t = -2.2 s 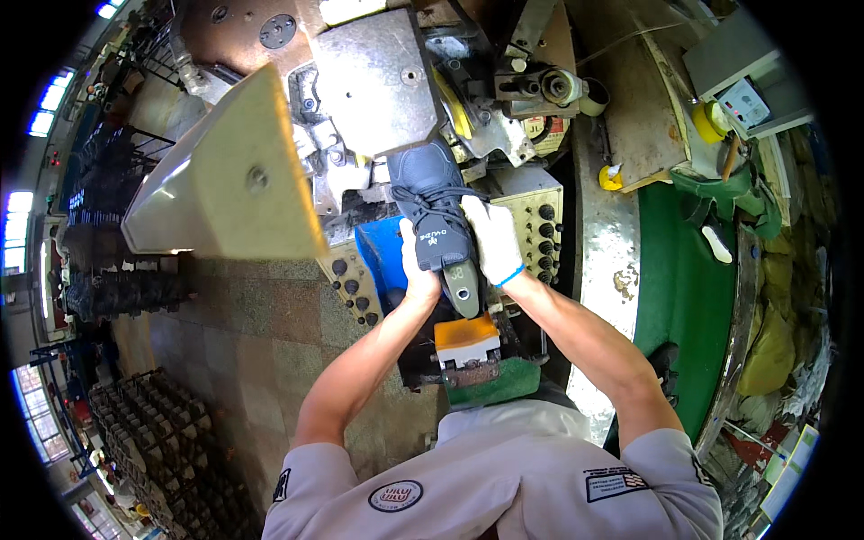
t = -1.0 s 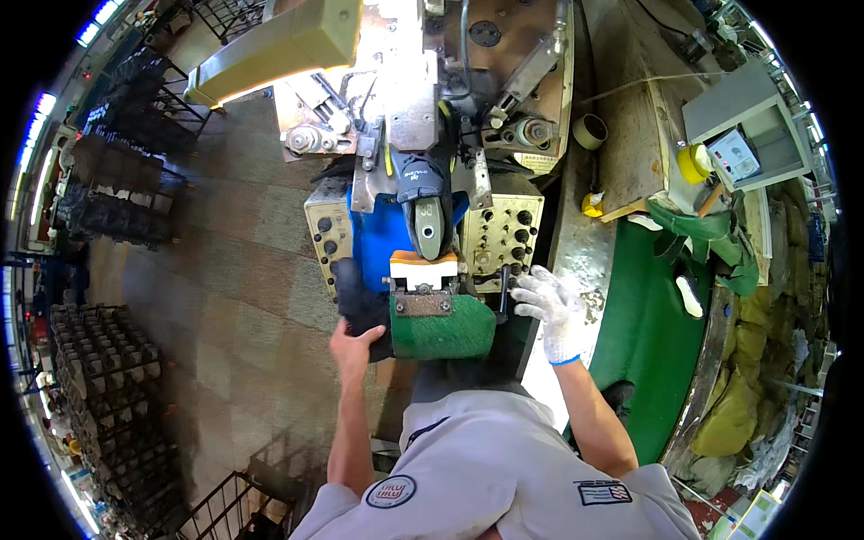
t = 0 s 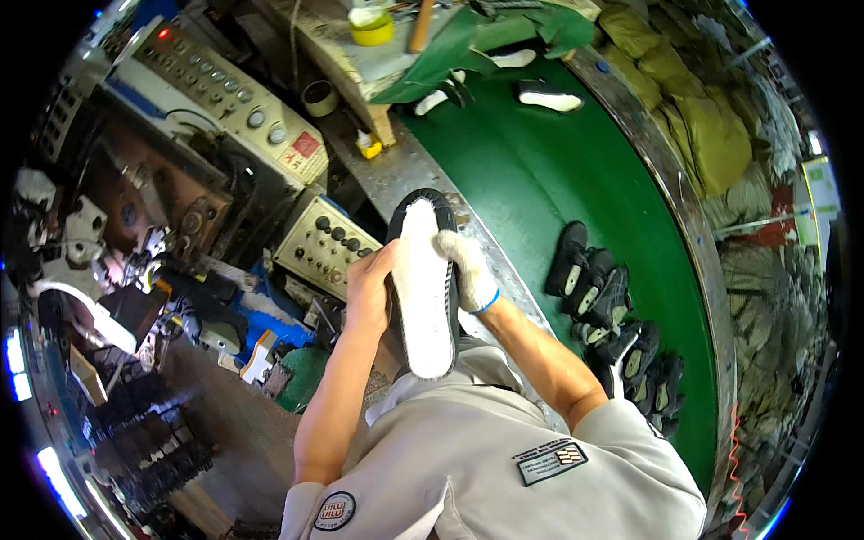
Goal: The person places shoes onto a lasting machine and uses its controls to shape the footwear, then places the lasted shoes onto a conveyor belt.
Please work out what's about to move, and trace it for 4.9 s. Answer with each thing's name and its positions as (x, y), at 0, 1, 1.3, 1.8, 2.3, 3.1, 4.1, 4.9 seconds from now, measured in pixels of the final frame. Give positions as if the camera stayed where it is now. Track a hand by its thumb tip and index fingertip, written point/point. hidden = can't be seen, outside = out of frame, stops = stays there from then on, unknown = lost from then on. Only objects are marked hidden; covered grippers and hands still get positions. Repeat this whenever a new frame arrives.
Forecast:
black shoe on a last: (209, 317) (209, 317) (257, 361) (263, 356) (185, 372) (374, 258) (541, 232) (541, 232)
black shoe on a last: (424, 281) (556, 244) (556, 247) stops
black shoe on a last: (549, 96) (549, 96) (549, 96) (549, 96) (549, 96) (549, 96) (558, 106) (425, 189)
left hand: (393, 246)/(409, 249) (323, 370)/(323, 362) (326, 343)/(318, 335) (314, 334)/(308, 328) (220, 350)/(206, 339) (323, 264)/(322, 257) (275, 363)/(269, 353) (288, 301)/(290, 302)
right hand: (443, 239)/(421, 244) (511, 279)/(518, 261) (505, 291)/(513, 275) (439, 286)/(442, 261) (357, 304)/(365, 259) (406, 293)/(405, 266) (546, 106)/(554, 128) (446, 185)/(420, 184)

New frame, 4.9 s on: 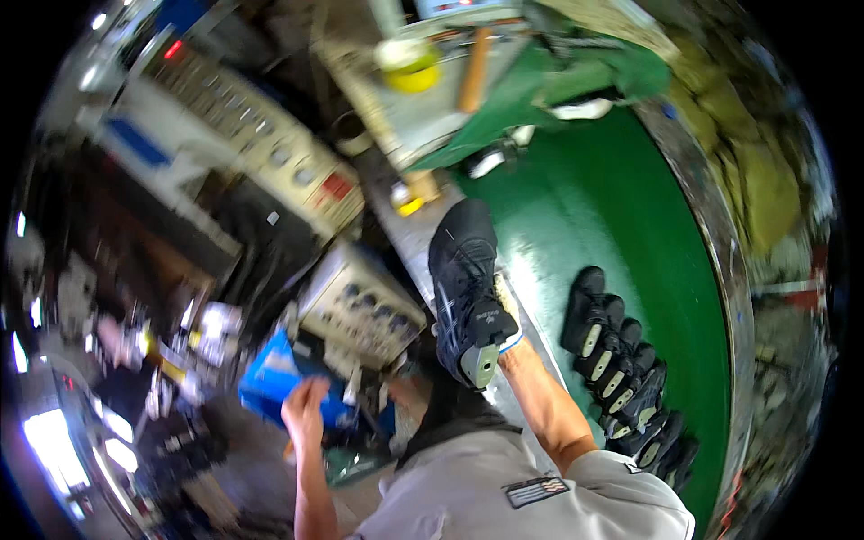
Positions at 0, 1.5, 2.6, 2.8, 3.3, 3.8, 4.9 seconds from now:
black shoe on a last: (468, 290) (225, 383) (238, 379) (233, 374) (210, 395) (214, 387) (271, 420)
left hand: (315, 387)/(317, 386) (219, 385)/(238, 370) (240, 383)/(247, 372) (230, 385)/(250, 371) (241, 395)/(211, 397) (240, 392)/(217, 396) (264, 445)/(268, 414)
right hand: (493, 275)/(464, 271) (235, 357)/(237, 356) (238, 364)/(250, 365) (240, 361)/(254, 361) (399, 359)/(402, 350) (401, 351)/(402, 344) (319, 376)/(300, 373)

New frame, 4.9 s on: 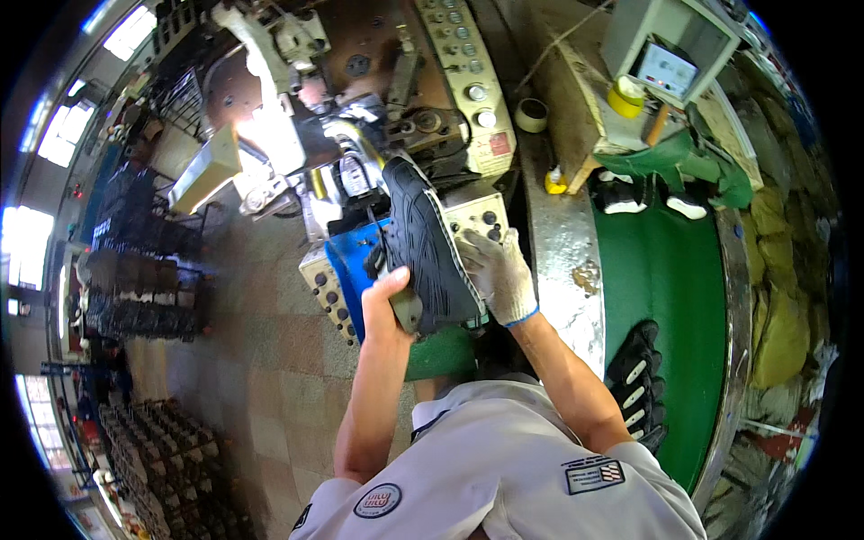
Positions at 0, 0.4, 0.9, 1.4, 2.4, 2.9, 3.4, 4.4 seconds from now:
black shoe on a last: (429, 250) (521, 293) (550, 310) (667, 358) (668, 381) stops
partly eaten green apple: (630, 88) (630, 88) (630, 88) (630, 88) (622, 88) (667, 114) (635, 263) (413, 394)
left hand: (402, 272)/(412, 250) (462, 278)/(458, 290) (553, 272)/(553, 257) (486, 281)/(480, 275) (619, 102)/(610, 65) (658, 128)/(660, 88) (628, 257)/(637, 222) (362, 415)/(359, 414)
right hand: (508, 231)/(463, 233) (569, 248)/(529, 227) (585, 281)/(568, 279) (671, 333)/(669, 351) (621, 339)/(629, 335) (672, 237)/(659, 226) (668, 259)/(633, 233) (500, 364)/(420, 313)

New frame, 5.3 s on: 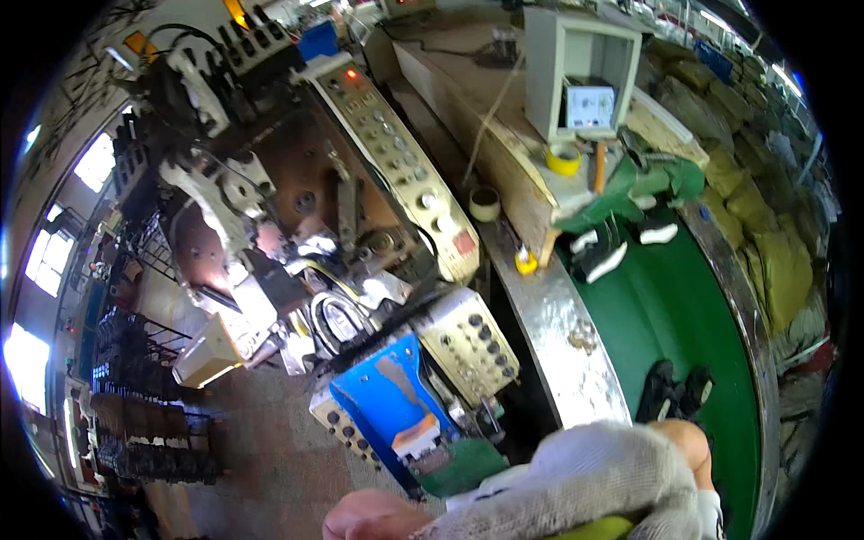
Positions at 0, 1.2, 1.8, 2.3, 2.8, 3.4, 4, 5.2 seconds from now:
partly eaten green apple: (594, 531) (550, 358) (513, 402) (469, 410) (450, 366) (417, 395) (435, 404) (505, 516)
left hand: outside (426, 413)/(428, 417) (436, 404)/(437, 404) (437, 389)/(437, 396) (432, 390)/(432, 399) (429, 390)/(427, 395) (430, 395)/(429, 402) (423, 410)/(424, 411)
right hand: (673, 457)/outside (570, 330)/(531, 345) (528, 372)/(502, 385) (478, 376)/(452, 386) (467, 358)/(437, 364) (438, 380)/(413, 384) (453, 422)/(417, 395) outside/(451, 472)

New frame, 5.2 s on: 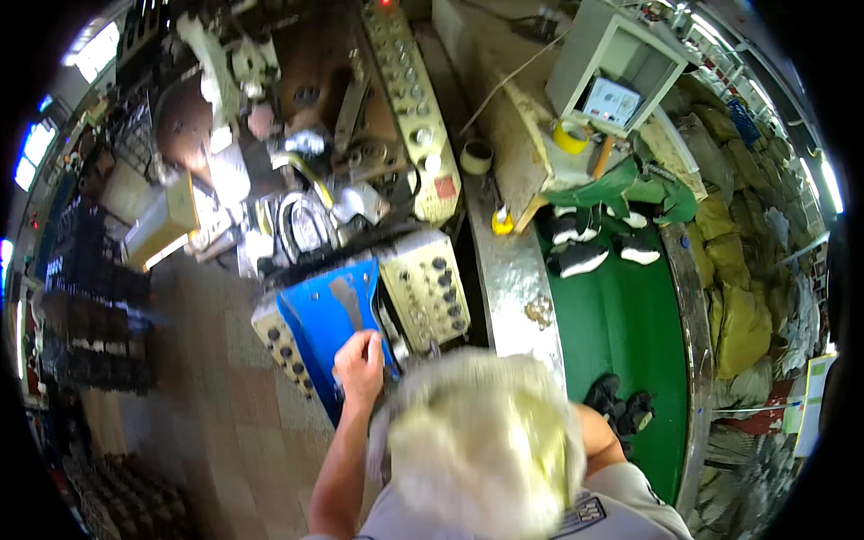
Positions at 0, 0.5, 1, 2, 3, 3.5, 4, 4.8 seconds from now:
partly eaten green apple: (479, 456) hidden hidden (547, 270) (571, 279) (513, 281) (494, 309) (531, 294)
left hand: (374, 339)/(375, 340) (379, 333)/(378, 336) (369, 337)/(369, 339) (378, 335)/(381, 335) (593, 477)/(613, 456) (257, 417)/(252, 404) (298, 407)/(295, 405) (530, 337)/(494, 247)
right hand: (570, 502)/(425, 392) (554, 537)/(432, 448) outside/(438, 502) (584, 280)/(539, 252) (602, 285)/(568, 267) (556, 284)/(516, 268) (533, 312)/(490, 289) (528, 335)/(536, 265)

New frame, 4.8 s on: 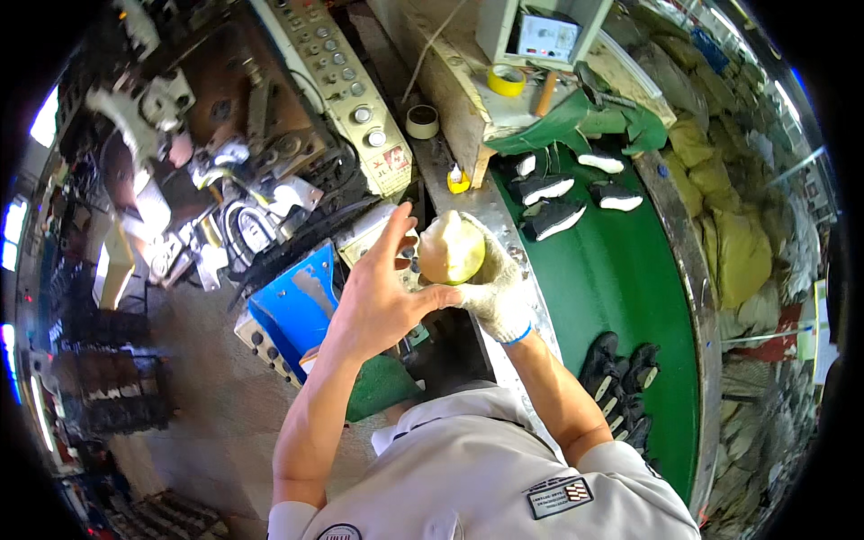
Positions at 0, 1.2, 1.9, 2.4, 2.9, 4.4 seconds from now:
black shoe on a last: (552, 219) (552, 219) (552, 219) (555, 225) (550, 293) (553, 371)
partly eaten green apple: (451, 248) (502, 71) stops
left hand: (456, 294)/(404, 210) (508, 82)/(496, 63) (501, 67)/(481, 45) (324, 290)/(325, 293) (309, 301)/(317, 314) (297, 318)/(300, 324)
right hand: (449, 292)/(458, 218) (579, 291)/(598, 286) (555, 247)/(572, 253) (544, 225)/(557, 241) (538, 307)/(549, 298) (541, 375)/(552, 367)

